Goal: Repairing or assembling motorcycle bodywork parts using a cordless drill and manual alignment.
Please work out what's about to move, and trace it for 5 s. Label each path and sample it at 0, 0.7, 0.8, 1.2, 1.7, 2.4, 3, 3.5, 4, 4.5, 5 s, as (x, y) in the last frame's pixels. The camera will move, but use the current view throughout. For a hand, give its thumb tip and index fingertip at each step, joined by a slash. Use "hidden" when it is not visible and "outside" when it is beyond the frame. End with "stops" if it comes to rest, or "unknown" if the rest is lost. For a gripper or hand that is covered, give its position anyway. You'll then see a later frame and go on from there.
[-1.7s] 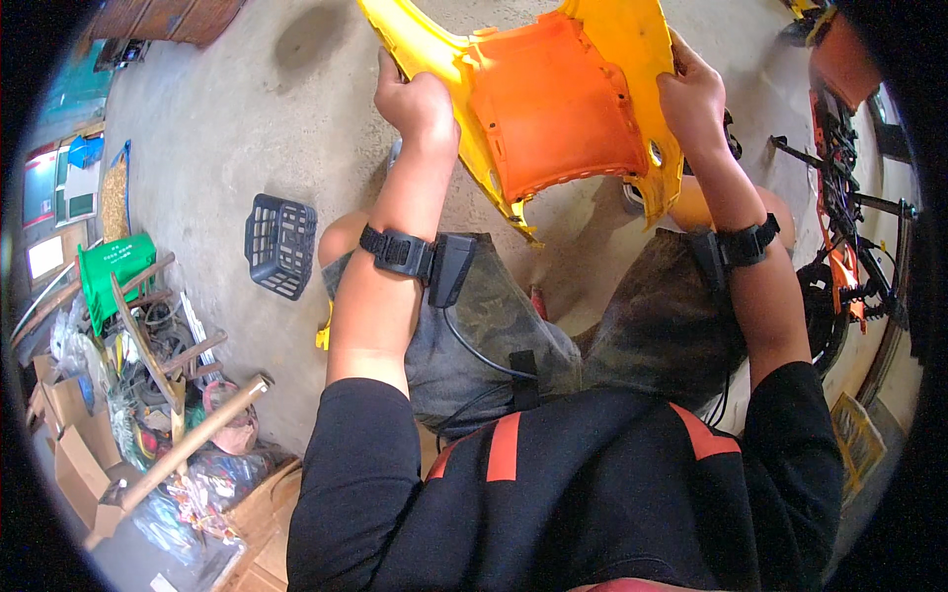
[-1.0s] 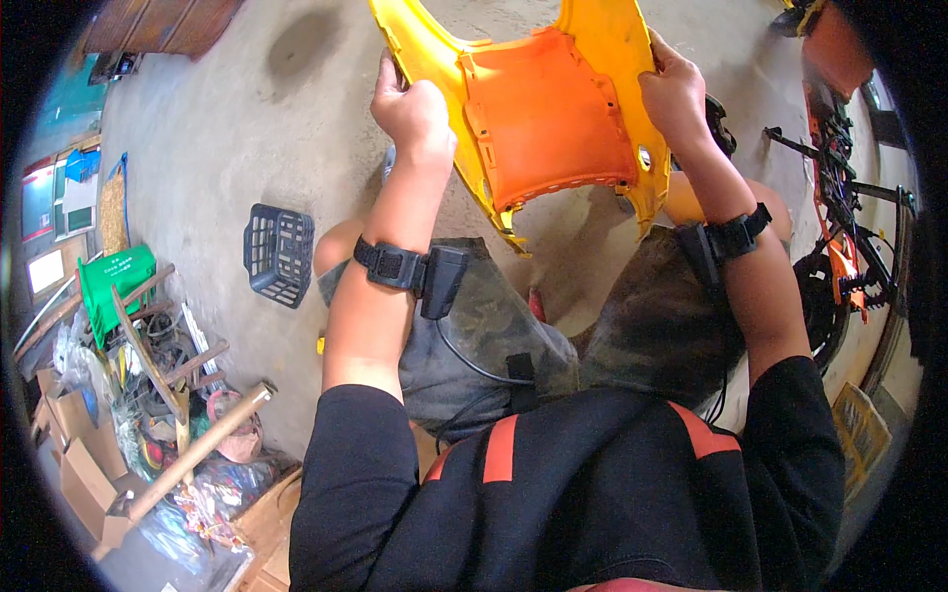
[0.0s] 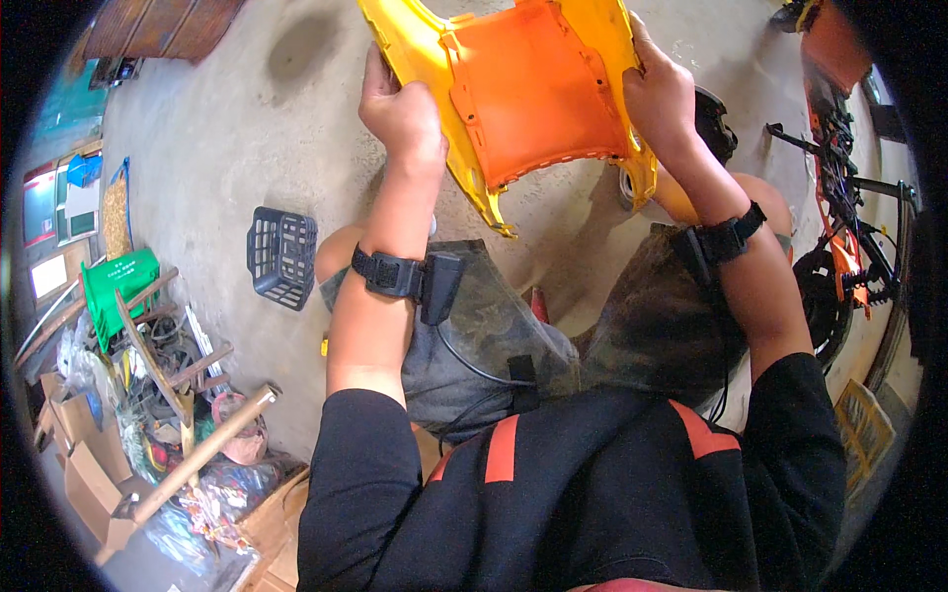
yellow and orange scooter body panel: (538, 92) (535, 98) (536, 103) (541, 149) (545, 136) (544, 137) (539, 153) (540, 153) (542, 156) (532, 162) (529, 141)
left hand: (427, 68)/(401, 28) (418, 68)/(391, 35) (427, 73)/(401, 40) (437, 101)/(415, 69) (426, 118)/(395, 71) (426, 120)/(398, 72) (425, 123)/(400, 76) (428, 123)/(403, 75) (429, 123)/(406, 77) (429, 130)/(415, 102) (437, 132)/(425, 102)
right hand: (637, 68)/(628, 14) (625, 67)/(619, 19) (622, 74)/(617, 31) (613, 98)/(607, 58) (618, 95)/(617, 49) (618, 95)/(622, 61) (612, 102)/(616, 85) (609, 104)/(614, 87) (610, 107)/(614, 91) (597, 119)/(600, 103) (597, 131)/(603, 126)

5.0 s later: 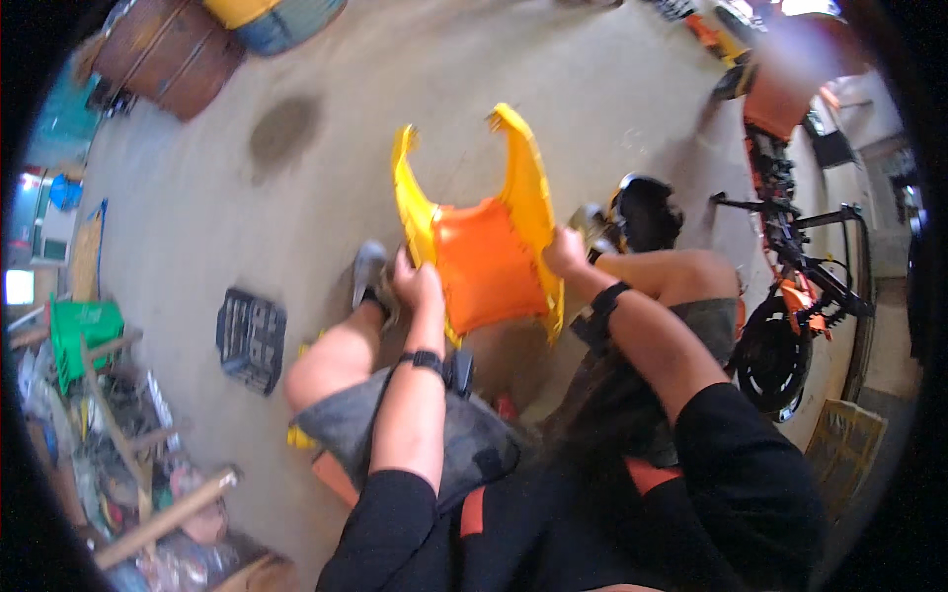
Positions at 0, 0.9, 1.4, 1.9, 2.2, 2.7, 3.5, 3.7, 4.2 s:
left hand: (420, 265)/(411, 241) (424, 268)/(412, 246) (423, 276)/(417, 255) (423, 283)/(417, 267) (428, 293)/(426, 278) (434, 283)/(426, 275) (435, 295)/(429, 289) (431, 298)/(432, 298) (407, 242)/(398, 243)
right hand: (543, 249)/(549, 244) (462, 305)/(456, 263) (457, 283)/(457, 265) (459, 281)/(462, 262) (458, 283)/(461, 262) (457, 305)/(459, 261) (446, 303)/(452, 274) (448, 300)/(456, 288) (448, 302)/(455, 265)

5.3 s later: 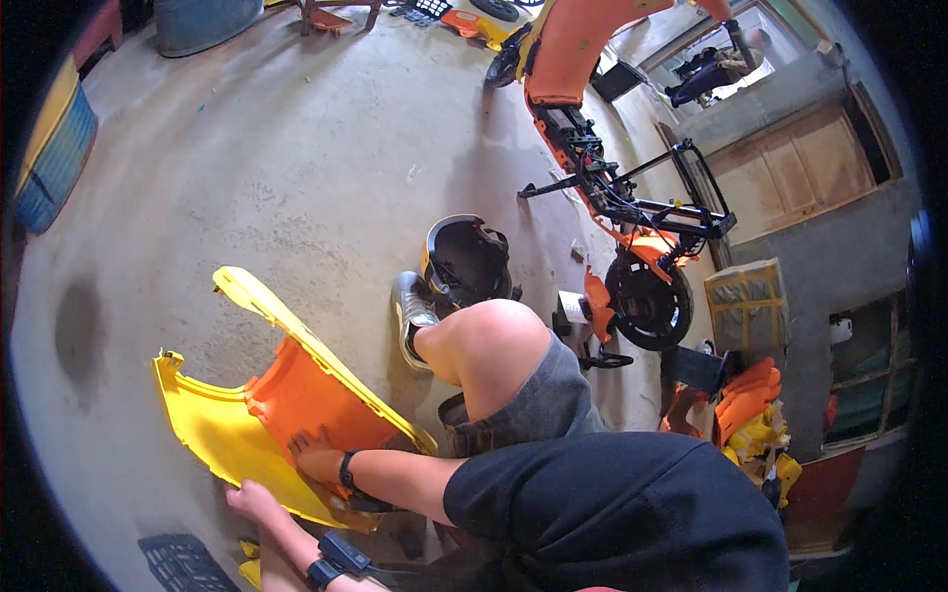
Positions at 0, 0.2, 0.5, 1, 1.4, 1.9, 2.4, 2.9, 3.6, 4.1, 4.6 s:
yellow and orange scooter body panel: (320, 417) (336, 414) (362, 415) (361, 426) (347, 436) (355, 426) stops
left hand: (242, 481)/(236, 472) (249, 478)/(244, 466) (282, 475)/(278, 469) (289, 483)/(268, 472) (273, 451)/(256, 443) (292, 461)/(281, 432) (282, 469)/(266, 441) (286, 468)/(275, 441) (283, 451)/(278, 444) (285, 465)/(285, 460) (284, 458)/(281, 450)
right hand: (300, 472)/(294, 446) (303, 467)/(301, 444) (330, 464)/(325, 443) (339, 483)/(331, 449) (301, 438)/(314, 429) (310, 408)/(316, 410) (298, 423)/(306, 421) (304, 420)/(312, 419) (310, 414)/(316, 410) stops

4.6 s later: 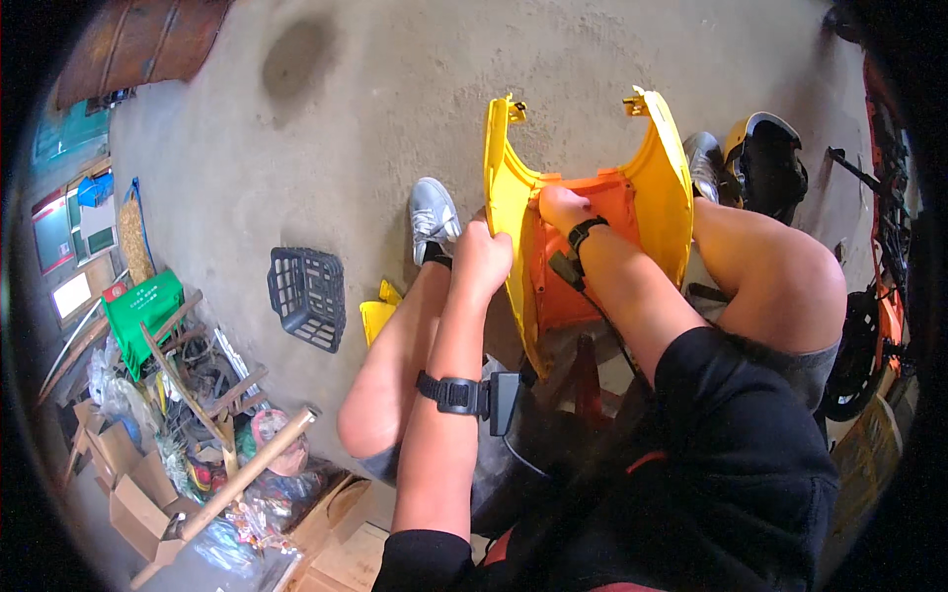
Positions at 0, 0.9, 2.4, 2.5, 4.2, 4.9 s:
yellow and orange scooter body panel: (584, 246) (608, 314) stops
left hand: (500, 233)/(500, 223) (403, 159)/(443, 138) (352, 152)/(434, 102) (324, 161)/(398, 97) (508, 162)/(529, 141) (534, 171)/(541, 144)
right hand: (544, 203)/(551, 200) (521, 33)/(534, 26) (443, 162)/(465, 107) (453, 141)/(480, 97) (510, 112)/(483, 148) (526, 115)/(494, 156)

